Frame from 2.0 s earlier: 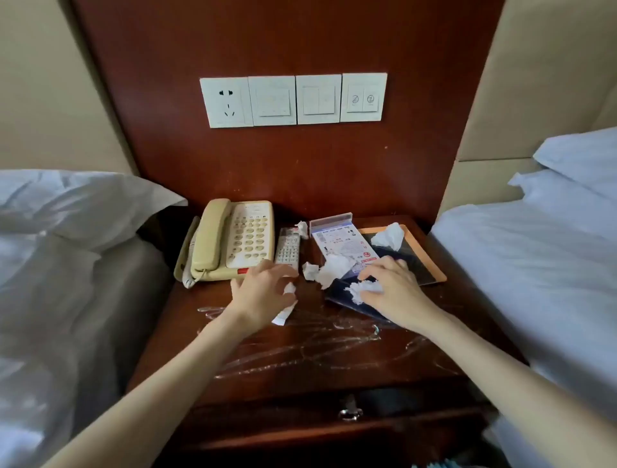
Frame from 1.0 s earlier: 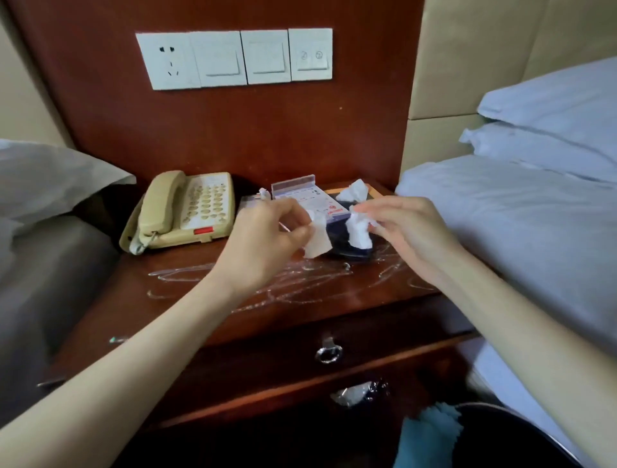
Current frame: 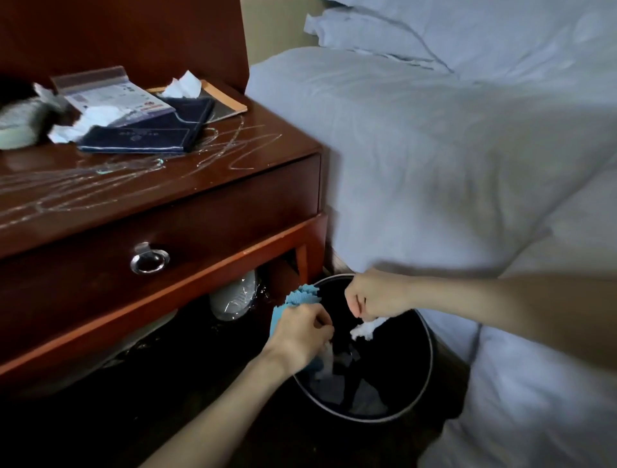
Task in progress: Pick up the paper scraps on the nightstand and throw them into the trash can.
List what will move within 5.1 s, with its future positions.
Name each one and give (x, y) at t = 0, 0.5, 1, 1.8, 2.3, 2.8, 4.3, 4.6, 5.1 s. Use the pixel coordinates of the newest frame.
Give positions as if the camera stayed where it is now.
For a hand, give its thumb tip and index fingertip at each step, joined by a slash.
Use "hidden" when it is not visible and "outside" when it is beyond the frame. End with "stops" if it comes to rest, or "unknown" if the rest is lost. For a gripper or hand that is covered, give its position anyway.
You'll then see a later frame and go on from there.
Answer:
white paper scrap: (367, 328) (342, 354) (342, 354) (342, 354) (342, 354) (342, 354) (342, 354) (342, 354) hidden
white paper scrap: (62, 134) (62, 134) (62, 134) (62, 134) hidden hidden (321, 269) (344, 321) hidden
white paper scrap: (98, 118) (98, 118) (98, 118) (98, 118) (93, 119) (124, 109) (361, 272) (377, 307) hidden
left hand: (325, 330)/(330, 331) (283, 289)/(290, 292) (101, 148)/(121, 151) (48, 121)/(59, 115) (68, 122)/(72, 120) (65, 129)/(54, 118) (314, 264)/(310, 259) (331, 314)/(334, 304) (307, 272)/(311, 275)
right hand: (372, 311)/(359, 316) (322, 280)/(318, 282) (202, 134)/(196, 137) (89, 98)/(87, 94) (90, 108)/(97, 113) (120, 78)/(109, 80) (366, 254)/(348, 253) (383, 285)/(363, 288) (353, 275)/(342, 276)

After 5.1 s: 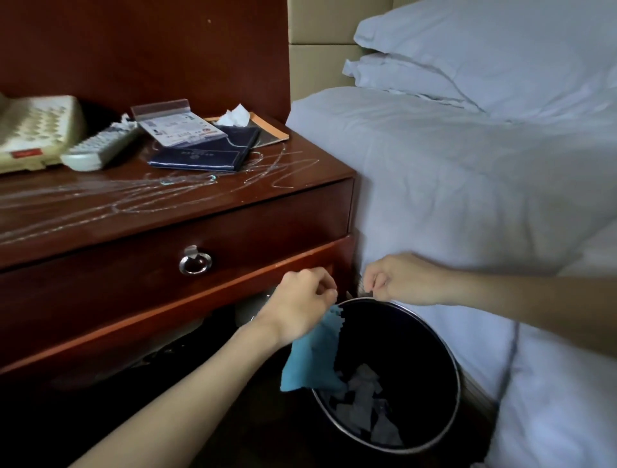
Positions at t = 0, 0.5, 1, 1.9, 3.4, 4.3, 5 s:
white paper scrap: (126, 120) (126, 120) (126, 120) hidden (237, 136) (363, 356) hidden
white paper scrap: (234, 117) (234, 117) (234, 117) (224, 122) (277, 130) (386, 341) hidden
left hand: (334, 288)/(337, 291) (201, 125)/(212, 133) (93, 102)/(106, 109) (109, 110)/(113, 120) (221, 105)/(235, 108) (359, 338)/(366, 340) (291, 316)/(299, 312)
right hand: (378, 296)/(367, 296) (322, 142)/(310, 140) (243, 100)/(234, 97) (232, 110)/(225, 118) (293, 111)/(287, 111) (389, 314)/(367, 306) (342, 317)/(333, 309)

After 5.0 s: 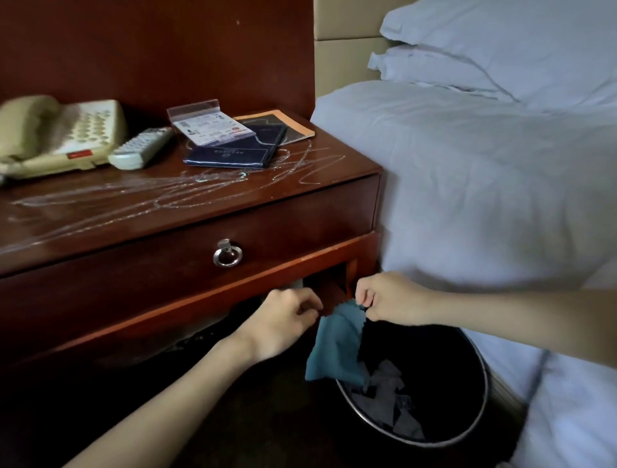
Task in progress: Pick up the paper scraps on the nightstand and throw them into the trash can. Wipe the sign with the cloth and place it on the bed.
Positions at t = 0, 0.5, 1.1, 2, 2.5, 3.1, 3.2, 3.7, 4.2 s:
blue cleaning cloth: (337, 344) (324, 363) (272, 189) (236, 54) (233, 33) outside outside outside outside
acrylic printed sign: (209, 124) (209, 124) (209, 124) (209, 124) (211, 110) (93, 40) (64, 2) (50, 16) outside
left hand: (317, 308)/(324, 306) (265, 342)/(273, 338) (232, 251)/(247, 248) (183, 108)/(176, 87) (173, 82)/(172, 87) outside outside outside outside
right hand: (367, 312)/(357, 304) (320, 349)/(321, 356) (294, 170)/(289, 183) (255, 72)/(249, 54) (256, 54)/(247, 42) (121, 55)/(83, 21) (106, 80)/(58, 54) (111, 58)/(55, 34) (141, 73)/(98, 46)

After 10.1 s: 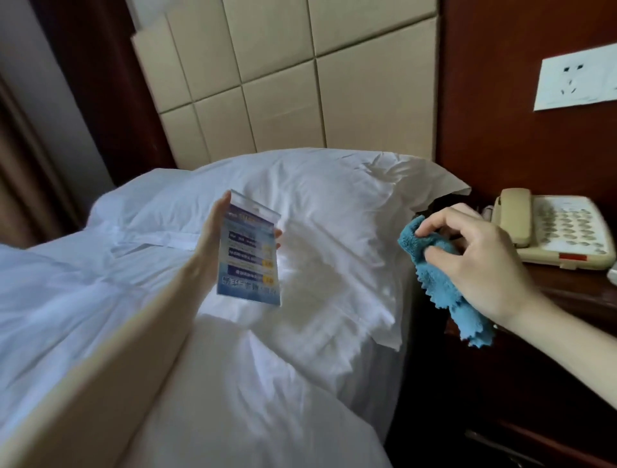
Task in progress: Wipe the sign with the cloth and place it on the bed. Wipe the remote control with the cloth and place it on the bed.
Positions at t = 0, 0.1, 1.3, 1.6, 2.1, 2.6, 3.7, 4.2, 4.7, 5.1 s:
blue cleaning cloth: (443, 283) (436, 282) outside outside outside outside outside outside outside outside
acrylic printed sign: (250, 251) (248, 251) (258, 286) stops
grey remote control: (613, 274) (613, 274) (613, 274) (613, 274) outside outside outside outside outside outside
left hand: (233, 197)/(264, 220) (234, 201)/(263, 222) (541, 250)/(545, 250) outside outside outside outside outside outside outside
right hand: (425, 249)/(416, 239) (420, 249)/(412, 240) outside outside outside outside outside outside outside outside

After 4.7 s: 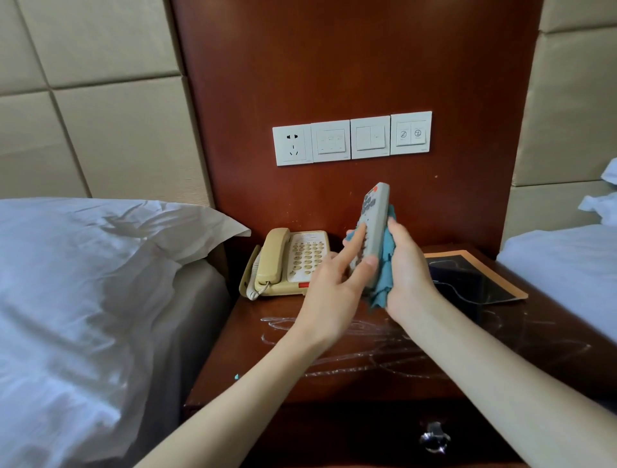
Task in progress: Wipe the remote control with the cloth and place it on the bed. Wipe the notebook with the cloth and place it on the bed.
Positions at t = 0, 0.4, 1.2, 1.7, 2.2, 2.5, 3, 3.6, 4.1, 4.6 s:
blue cleaning cloth: (383, 261) (369, 263) (365, 286) (345, 271) (306, 286) (236, 310) (193, 332) (224, 322) (422, 280) (520, 274)
grey remote control: (371, 234) (360, 220) (367, 217) (293, 249) (135, 285) outside outside outside outside hidden
left hand: (374, 254)/(369, 217) (353, 257)/(340, 223) (353, 261)/(339, 224) (287, 287)/(278, 248) (145, 320)/(116, 274) outside outside outside (293, 275)/(293, 272) (442, 303)/(397, 277)
right hand: (387, 219)/(361, 226) (371, 221)/(348, 228) (357, 256)/(337, 250) (341, 233)/(325, 242) (298, 253)/(295, 259) (221, 274)/(224, 281) (175, 294)/(177, 299) (212, 284)/(210, 288) (412, 243)/(409, 248) (513, 238)/(506, 243)

